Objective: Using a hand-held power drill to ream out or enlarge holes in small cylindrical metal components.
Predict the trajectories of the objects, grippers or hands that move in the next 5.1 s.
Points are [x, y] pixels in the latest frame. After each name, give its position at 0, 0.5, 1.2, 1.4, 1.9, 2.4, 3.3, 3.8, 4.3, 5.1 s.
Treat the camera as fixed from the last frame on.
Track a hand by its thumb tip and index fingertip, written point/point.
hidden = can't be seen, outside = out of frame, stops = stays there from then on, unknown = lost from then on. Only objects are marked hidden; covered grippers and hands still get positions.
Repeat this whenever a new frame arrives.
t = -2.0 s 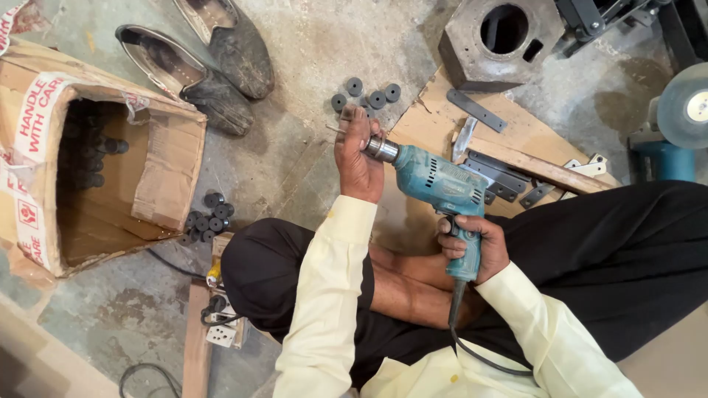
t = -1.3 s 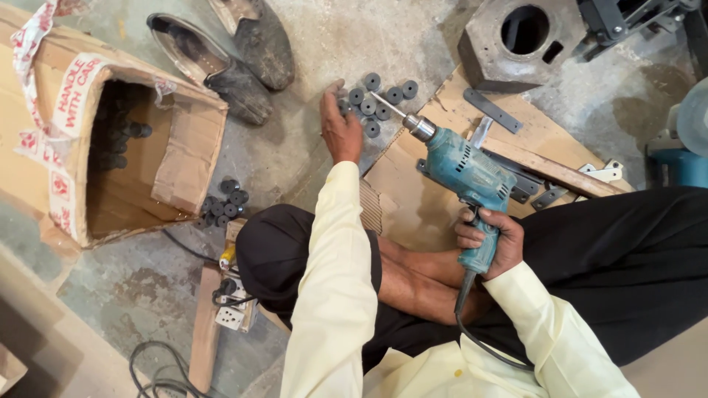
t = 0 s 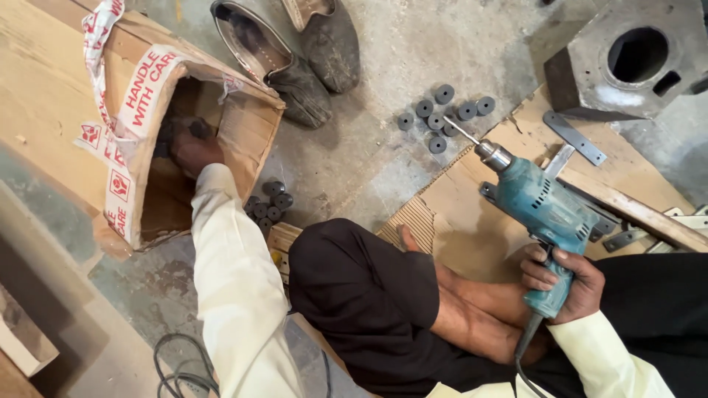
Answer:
teal power drill: [542, 208] [551, 211] [547, 217] [549, 219] [547, 215] [545, 215] [545, 215] [538, 219] [560, 212] [547, 220]
small dark metal bushing: hidden [299, 168] [421, 140] [426, 142] [428, 140] [430, 141] [433, 144] [441, 150] [483, 92] [450, 142]
left hand: [201, 124]/[189, 129] [291, 162]/[289, 139] [402, 101]/[405, 130] [419, 101]/[411, 127] [430, 106]/[413, 110] [433, 108]/[415, 113] [438, 110]/[419, 115] [447, 118]/[429, 119] [324, 153]/[368, 111] [453, 150]/[447, 116]
right hand: [563, 255]/[543, 245] [570, 261]/[546, 248] [565, 262]/[543, 251] [565, 262]/[544, 248] [566, 261]/[545, 251] [567, 261]/[543, 248] [569, 260]/[545, 249] [567, 262]/[543, 256] [581, 263]/[556, 255] [570, 272]/[544, 258]

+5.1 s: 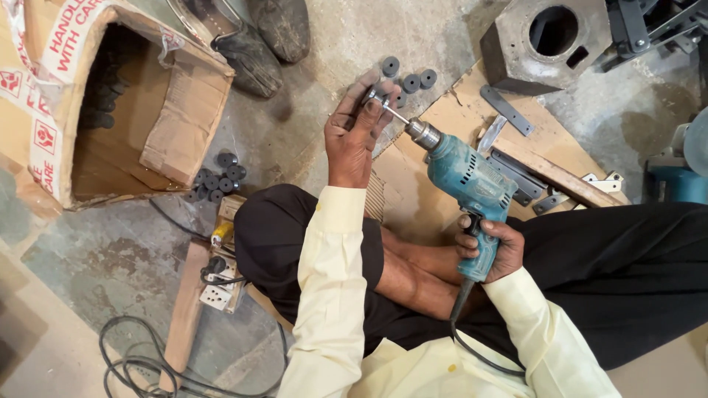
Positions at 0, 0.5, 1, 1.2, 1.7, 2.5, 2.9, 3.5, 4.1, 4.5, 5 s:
teal power drill: [470, 180] [474, 181] [481, 185] [486, 187] [481, 188] [473, 186] stops
small dark metal bushing: [376, 97] [380, 100] [388, 122] [390, 129] [372, 129] [355, 128] [357, 129] [357, 135] [363, 139] [363, 141] [377, 141]
left hand: [377, 103]/[373, 74] [381, 105]/[374, 78] [400, 137]/[395, 95] [405, 144]/[403, 101] [417, 129]/[384, 116] [387, 102]/[375, 135] [387, 109]/[374, 136] [392, 119]/[374, 143] [401, 123]/[387, 151] [399, 123]/[384, 152] [413, 123]/[404, 147]
right hand: [489, 224]/[470, 216] [492, 225]/[472, 216] [508, 226]/[484, 226] [513, 228]/[488, 229] [506, 227]/[484, 224] [502, 221]/[481, 216] [499, 224]/[478, 216] [506, 221]/[487, 222] [506, 224]/[484, 221] [506, 225]/[478, 216] [504, 224]/[477, 213]

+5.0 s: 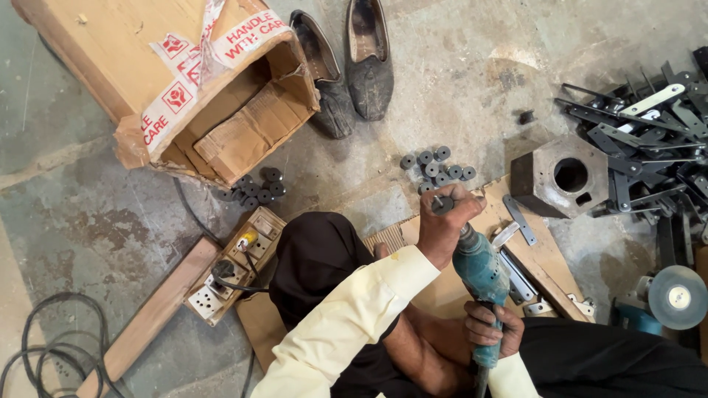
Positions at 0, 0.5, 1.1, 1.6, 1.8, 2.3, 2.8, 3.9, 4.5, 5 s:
teal power drill: [481, 272] [477, 271] [469, 266] [457, 263] [453, 261] [451, 265] [447, 266] [454, 283] [454, 277] [445, 268]
small dark metal bushing: [442, 205] [425, 190] [419, 191] [405, 196] [407, 200] [405, 201] [398, 209] [399, 221] [390, 211] [398, 206]
left hand: [480, 201]/[466, 217] [459, 184]/[451, 195] [449, 187]/[447, 188] [430, 186]/[425, 191] [427, 183]/[418, 190] [424, 183]/[418, 189] [416, 196]/[417, 193] [414, 198]/[405, 208] [405, 186]/[401, 190] [410, 188]/[403, 196]
right hand: [502, 310]/[480, 294] [496, 308]/[484, 308] [487, 305]/[474, 305] [472, 298]/[459, 297] [465, 298]/[453, 290] [463, 299]/[449, 288] [455, 298]/[444, 295] [462, 315]/[449, 306] [463, 307]/[451, 299] [457, 297]/[443, 293]

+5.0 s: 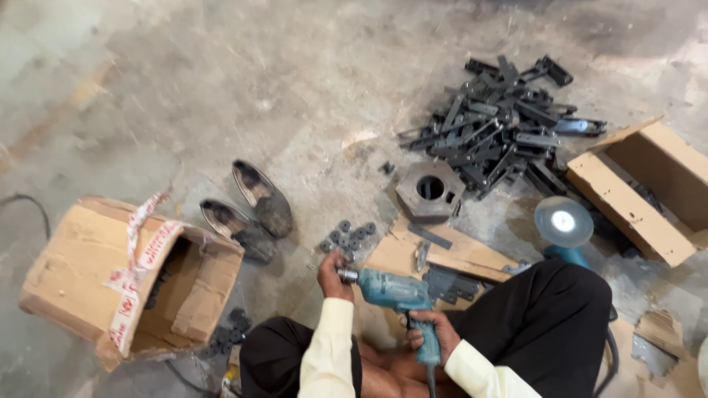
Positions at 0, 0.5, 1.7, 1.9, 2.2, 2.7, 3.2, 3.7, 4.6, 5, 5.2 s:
teal power drill: [395, 293] [414, 267] [410, 263] [410, 263] [418, 273] [422, 266] [407, 280] [402, 288] [404, 294] [402, 286] [404, 286]
small dark metal bushing: [337, 269] [299, 235] [330, 246] stops
small dark metal bushing: hidden hidden hidden hidden hidden hidden hidden [249, 284] [308, 251] [311, 258] [314, 256]
left hand: [335, 251]/[334, 259] [312, 233]/[304, 229] [322, 257]/[315, 245] [298, 261]/[286, 254] [227, 274]/[215, 276] [172, 268]/[159, 271] [162, 258]/[151, 256] [238, 274]/[237, 262] [293, 240]/[300, 234] [298, 237]/[302, 253] [297, 237]/[302, 256]
right hand: [416, 311]/[407, 314] [431, 295]/[422, 299] [426, 292]/[416, 292] [429, 293]/[417, 290] [437, 299]/[429, 299] [441, 291]/[433, 300] [423, 306]/[411, 307] [415, 314]/[406, 312] [420, 322]/[410, 319] [420, 313]/[409, 309] [421, 312]/[410, 307]

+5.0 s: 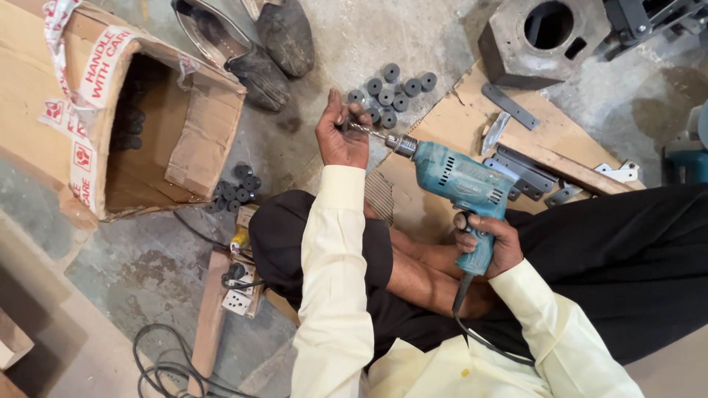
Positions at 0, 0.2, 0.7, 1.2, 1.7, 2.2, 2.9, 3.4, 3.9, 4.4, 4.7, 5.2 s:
teal power drill: [462, 181] [464, 182] [466, 182] [469, 181] [467, 181] [468, 182] [466, 182] [467, 181] [480, 174] [482, 179] [485, 177] [480, 168]
small dark metal bushing: [345, 124] [349, 123] [355, 125] [374, 129] [383, 126] [375, 127] [384, 125] [371, 118] [340, 108] [350, 126] [363, 118] [363, 118]
left hand: [330, 91]/[333, 116] [329, 91]/[334, 121] [354, 96]/[346, 101] [372, 100]/[366, 97] [391, 107]/[386, 98] [385, 104]/[374, 90] [393, 107]/[385, 89] [379, 99]/[368, 81] [351, 105]/[342, 93] [362, 134]/[342, 118] [304, 107]/[298, 94] [186, 119]/[168, 119]
right hand: [479, 219]/[463, 210] [480, 219]/[464, 208] [482, 218]/[466, 207] [484, 216]/[471, 209] [480, 218]/[469, 218] [482, 219]/[471, 214] [482, 219]/[466, 210] [485, 219]/[471, 211] [494, 218]/[478, 207] [500, 217]/[486, 211] [505, 216]/[489, 210] [501, 208]/[483, 199]

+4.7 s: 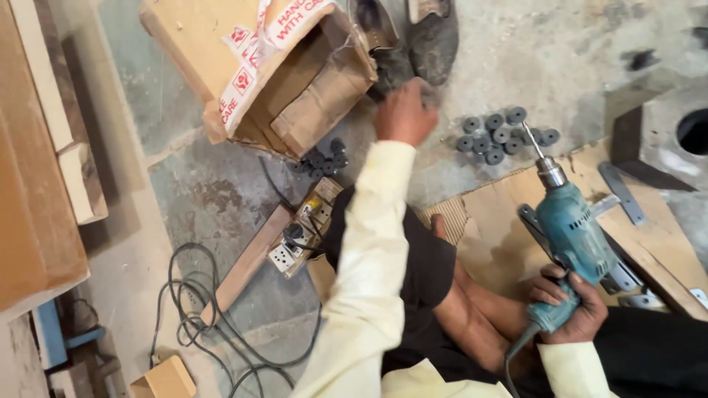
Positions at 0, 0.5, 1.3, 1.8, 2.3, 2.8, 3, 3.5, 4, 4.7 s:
teal power drill: [573, 234] [567, 225] [559, 231] [567, 239] [564, 238] [560, 237] [556, 235] [562, 240] [555, 234] [554, 234]
small dark metal bushing: hidden hidden [311, 88] [461, 125] [473, 137] [485, 149] [494, 158] [489, 151] [495, 157] [491, 158]
left hand: [430, 107]/[428, 94] [301, 82]/[285, 76] [307, 70]/[308, 64] [455, 105]/[460, 104] [474, 102]/[468, 123] [499, 128]/[490, 123] [508, 133]/[500, 122] [506, 130]/[499, 122] [510, 138]/[501, 135] [509, 134]/[504, 117]
right hand: [580, 279]/[564, 267] [577, 271]/[560, 255] [560, 274]/[543, 266] [567, 284]/[546, 273] [567, 282]/[550, 266] [564, 279]/[549, 266] [562, 277]/[544, 269] [565, 281]/[548, 275] [563, 275]/[547, 267] [562, 276]/[547, 267]

